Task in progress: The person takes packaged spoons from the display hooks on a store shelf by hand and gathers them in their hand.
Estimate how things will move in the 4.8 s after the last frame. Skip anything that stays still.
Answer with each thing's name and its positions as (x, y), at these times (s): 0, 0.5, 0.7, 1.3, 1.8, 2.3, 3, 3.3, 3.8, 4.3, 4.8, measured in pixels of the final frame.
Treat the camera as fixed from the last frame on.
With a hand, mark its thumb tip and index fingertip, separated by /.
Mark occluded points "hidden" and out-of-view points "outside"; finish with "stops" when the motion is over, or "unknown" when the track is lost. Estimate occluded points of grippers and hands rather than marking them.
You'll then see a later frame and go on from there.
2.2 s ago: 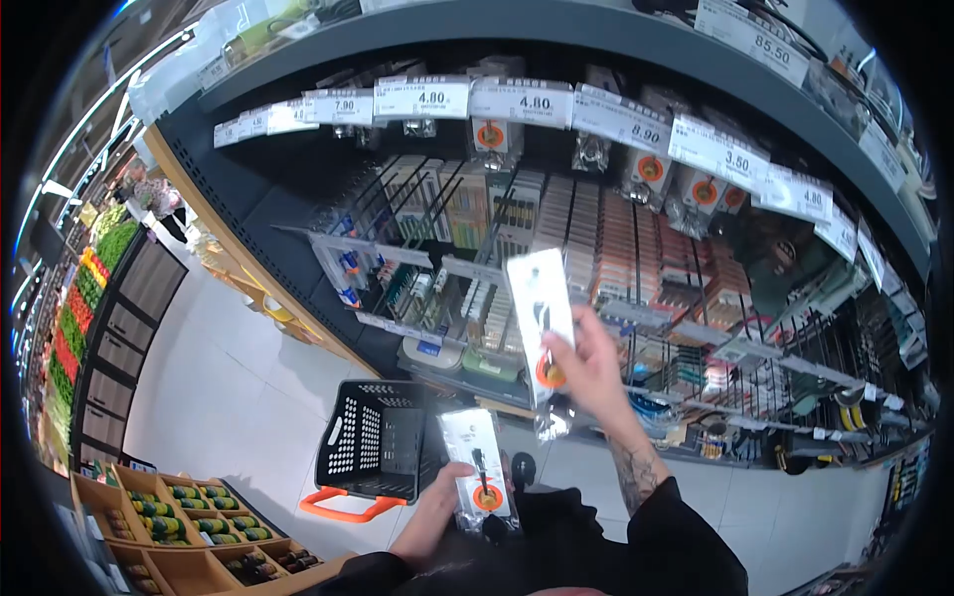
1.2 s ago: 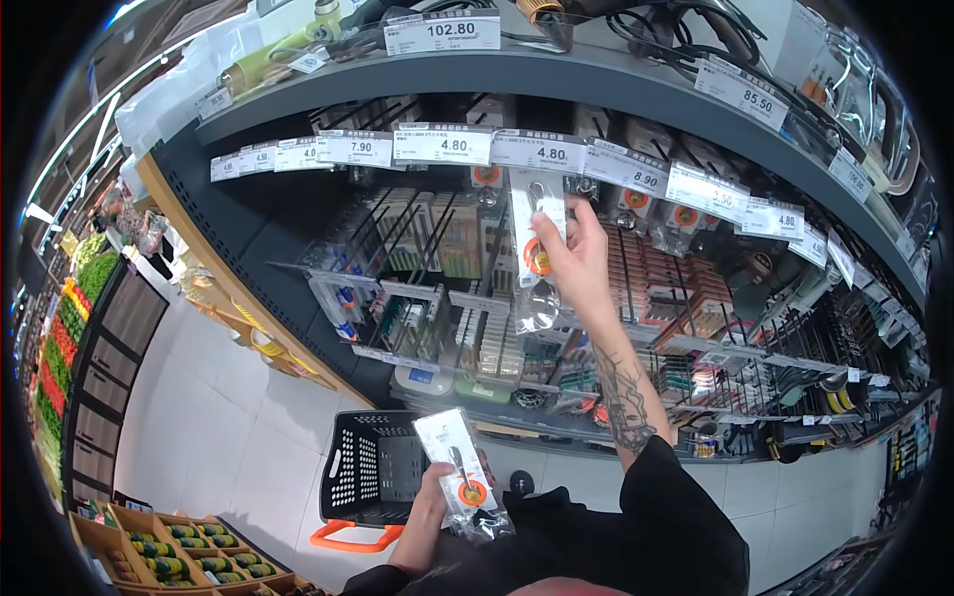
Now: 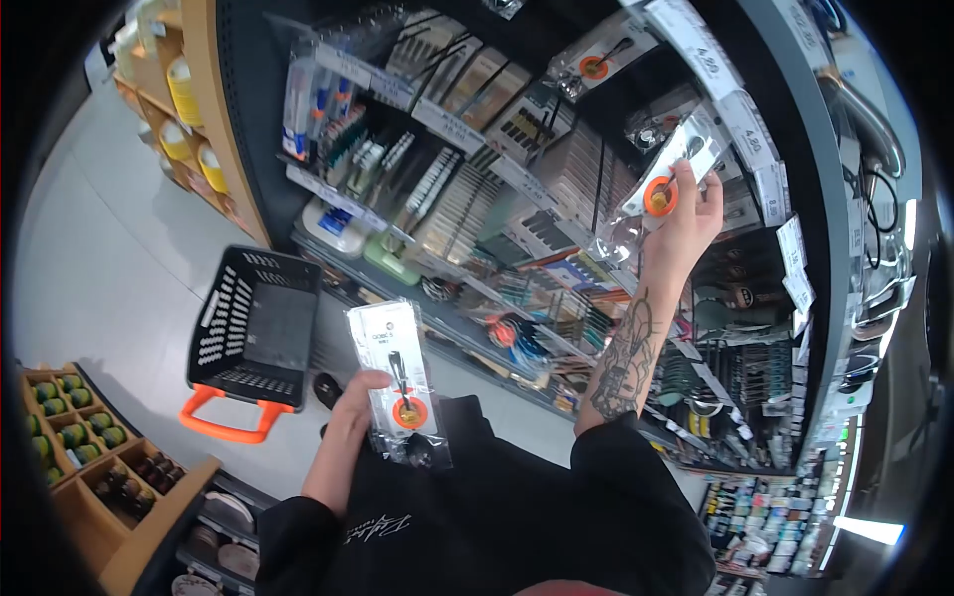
bunch of packaged spoons: (400, 386) (396, 393) (394, 390) (391, 387) (390, 390) (370, 384) (405, 357) (387, 352) (376, 350) (410, 363) (388, 369)
packaged spoon with orange sticker: (666, 186) (659, 179) (659, 184) (667, 184) (653, 120) (633, 90) hidden hidden hidden (633, 84) (633, 84)
packaged spoon with orange sticker: hidden hidden hidden hidden hidden hidden (443, 357) (445, 359) (455, 363) (649, 204) (631, 184)
left hand: (386, 382)/(414, 342) (382, 389)/(412, 366) (381, 385)/(410, 363) (377, 382)/(410, 363) (379, 388)/(411, 364) (352, 376)/(370, 333) (413, 343)/(410, 318) (404, 344)/(402, 320) (390, 346)/(392, 329) (405, 347)/(425, 337) (378, 353)/(404, 346)
right hand: (678, 164)/(682, 160) (676, 157)/(679, 157) (675, 163)/(677, 163) (679, 158)/(700, 162) (668, 103)/(665, 102) (650, 88)/(655, 95) (456, 347)/(462, 335) (463, 350)/(470, 344) (459, 370)/(457, 366) (645, 209)/(644, 201) (657, 171)/(654, 168)

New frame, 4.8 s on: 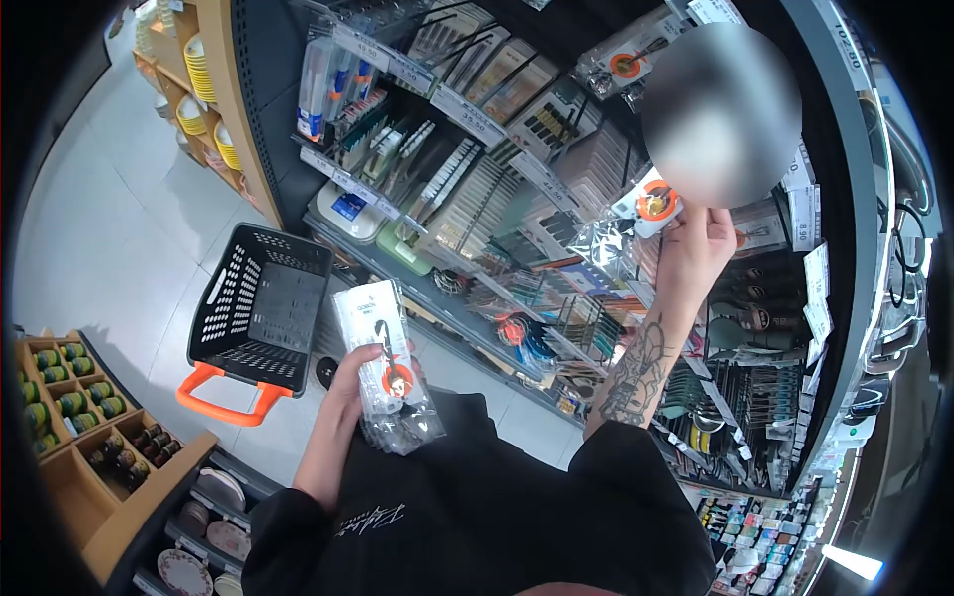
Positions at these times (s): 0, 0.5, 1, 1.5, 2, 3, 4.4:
packaged spoon with orange sticker: (660, 194) (687, 203) (692, 195) (685, 164) (670, 90) stops
packaged spoon with orange sticker: hidden hidden hidden hidden hidden (415, 356) (698, 211)
left hand: (378, 350)/(407, 344) (380, 343)/(409, 341) (377, 339)/(407, 338) (376, 340)/(404, 338) (376, 357)/(400, 333) (399, 349)/(400, 316) (387, 349)/(399, 309)
right hand: (688, 182)/(685, 179) (709, 202)/(707, 199) (721, 188)/(716, 192) (705, 159)/(706, 157) (677, 88)/(688, 86) (426, 365)/(430, 356) (719, 209)/(718, 200)

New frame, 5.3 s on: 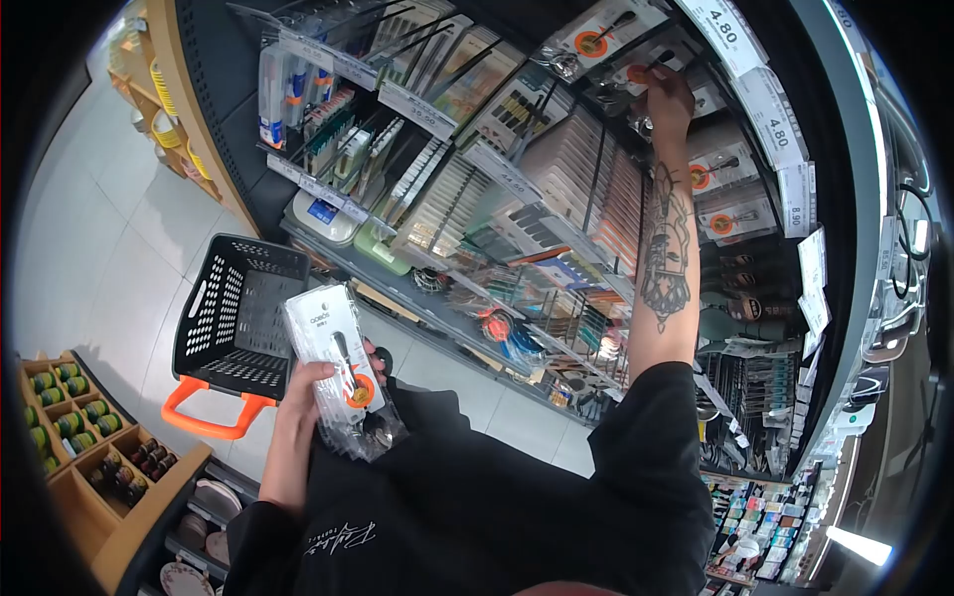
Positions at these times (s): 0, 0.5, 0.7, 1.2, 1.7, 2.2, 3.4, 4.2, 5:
bunch of packaged spoons: (344, 372) (338, 366) (346, 360) (351, 352) (346, 352) (354, 358) (317, 360) (310, 386) (327, 374)
packaged spoon with orange sticker: hidden hidden (366, 353) (386, 350) (414, 324) (657, 197) (660, 178) (360, 353) (465, 251)
left hand: (332, 369)/(357, 333) (338, 365)/(355, 318) (351, 355)/(355, 322) (370, 349)/(370, 313) (351, 354)/(361, 321) (351, 359)/(367, 309) (322, 354)/(334, 305) (322, 388)/(342, 328) (325, 383)/(354, 325)
right hand: (645, 71)/(652, 69) (446, 274)/(445, 262) (365, 364)/(375, 340) (393, 351)/(397, 344) (416, 329)/(424, 322) (674, 194)/(682, 185) (694, 169)/(696, 160) (374, 336)/(374, 322) (460, 262)/(444, 248)

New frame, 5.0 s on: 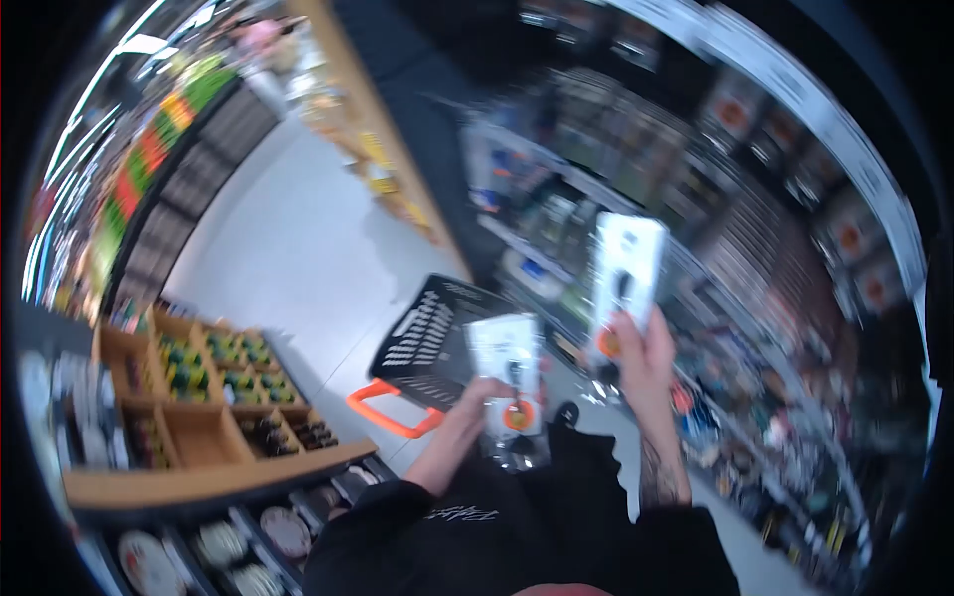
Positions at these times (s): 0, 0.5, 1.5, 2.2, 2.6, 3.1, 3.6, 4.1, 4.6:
bunch of packaged spoons: (510, 390) (513, 393) (506, 407) (487, 414) (515, 394) (514, 398) (448, 360) (468, 355) (498, 363)
packaged spoon with orange sticker: (620, 307) (716, 265) (793, 159) (779, 154) (814, 169) stops
packaged spoon with orange sticker: hidden hidden hidden hidden (539, 395) (552, 403) (567, 314) (554, 316) (722, 254)
left hand: (506, 395)/(541, 360) (505, 397)/(544, 366) (506, 401)/(535, 375) (480, 409)/(505, 381) (530, 387)/(535, 358) (539, 388)/(536, 357) (472, 367)/(491, 300) (488, 383)/(514, 292) (515, 385)/(542, 305)
right hand: (622, 318)/(613, 306) (718, 274)/(714, 256) (789, 168)/(801, 154) (759, 157)/(773, 150) (566, 363)/(569, 348) (553, 396)/(555, 386) (556, 332)/(551, 302) (548, 335)/(546, 302) (709, 260)/(713, 240)

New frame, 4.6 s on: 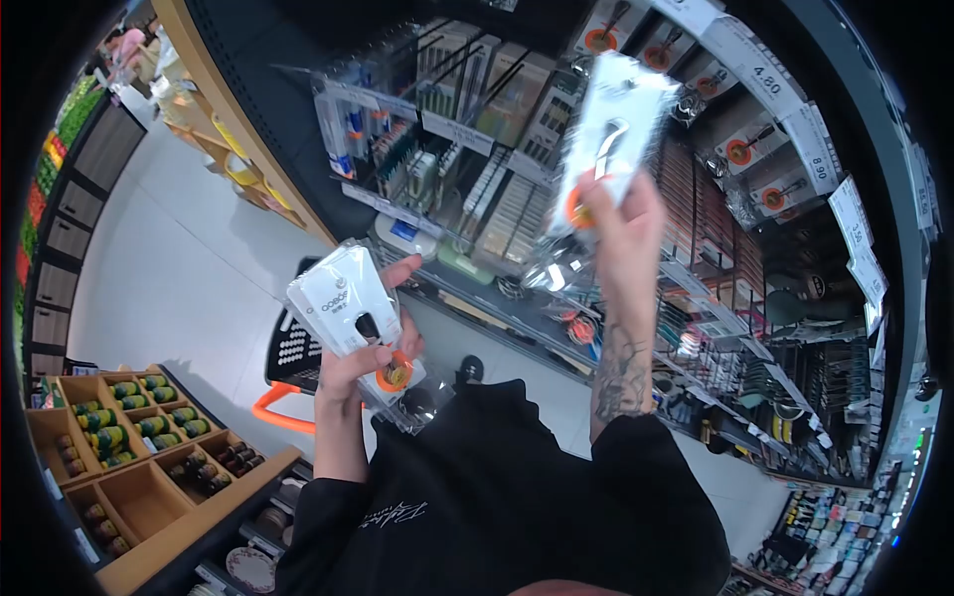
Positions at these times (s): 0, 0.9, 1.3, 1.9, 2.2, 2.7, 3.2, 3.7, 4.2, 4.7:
bunch of packaged spoons: (368, 337) (403, 370) (403, 373) (397, 376) (376, 395) (384, 386) (423, 363) (375, 328) (405, 319) (421, 299)
packaged spoon with orange sticker: (601, 171) (673, 152) (669, 160) (667, 74) (658, 64) (651, 59) stops
packaged spoon with orange sticker: hidden hidden hidden hidden hidden hidden (451, 355) (430, 318) (463, 312) (483, 303)
left hand: (391, 357)/(405, 262) (415, 381)/(426, 315) (419, 380)/(435, 321) (404, 376)/(421, 334) (372, 396)/(396, 345) (382, 381)/(394, 344) (444, 348)/(438, 317) (405, 318)/(390, 284) (441, 313)/(425, 278) (455, 297)/(443, 268)
right hand: (586, 179)/(588, 159) (676, 134)/(683, 121) (673, 139)/(679, 125) (679, 86)/(669, 59) (655, 42)/(664, 39) (643, 110)/(653, 97) (459, 343)/(461, 330) (443, 309)/(434, 295) (473, 310)/(468, 298) (496, 299)/(484, 290)

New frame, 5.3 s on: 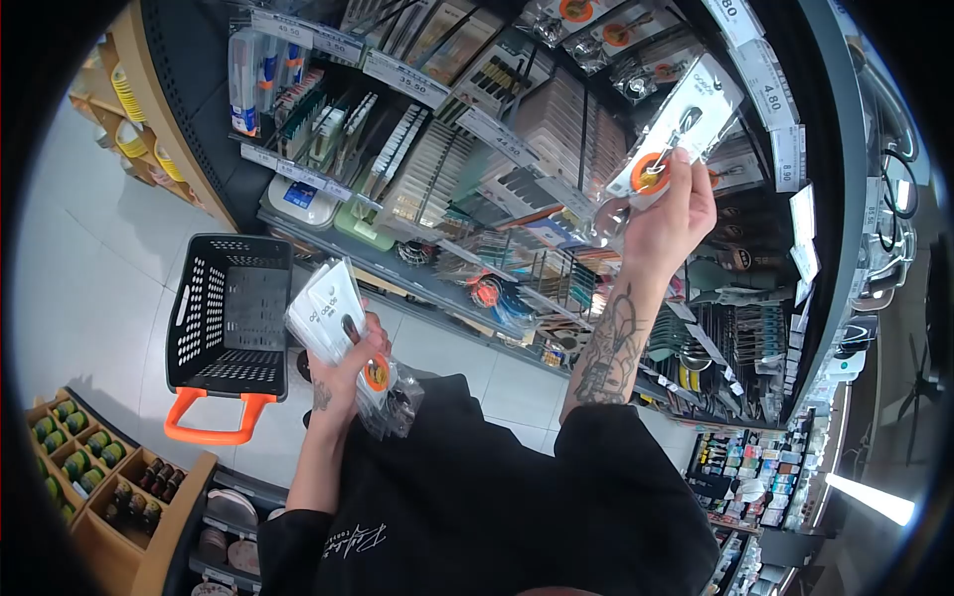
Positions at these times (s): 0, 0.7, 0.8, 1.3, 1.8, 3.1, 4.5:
bunch of packaged spoons: (355, 350) (352, 361) (350, 360) (346, 358) (342, 361) (290, 450) (558, 477)
packaged spoon with orange sticker: (666, 152) (673, 141) (673, 140) (688, 150) (690, 144) hidden hidden
left hand: (380, 338)/(362, 299) (377, 351)/(366, 313) (376, 351)/(364, 312) (367, 348)/(358, 314) (360, 350)/(353, 317) (294, 461)/(290, 402) (558, 496)/(564, 470)
right hand: (683, 153)/(668, 145) (694, 131)/(683, 126) (693, 132)/(682, 126) (706, 138)/(700, 134) (702, 126)/(721, 106) (568, 33)/(600, 16) (563, 455)/(535, 432)

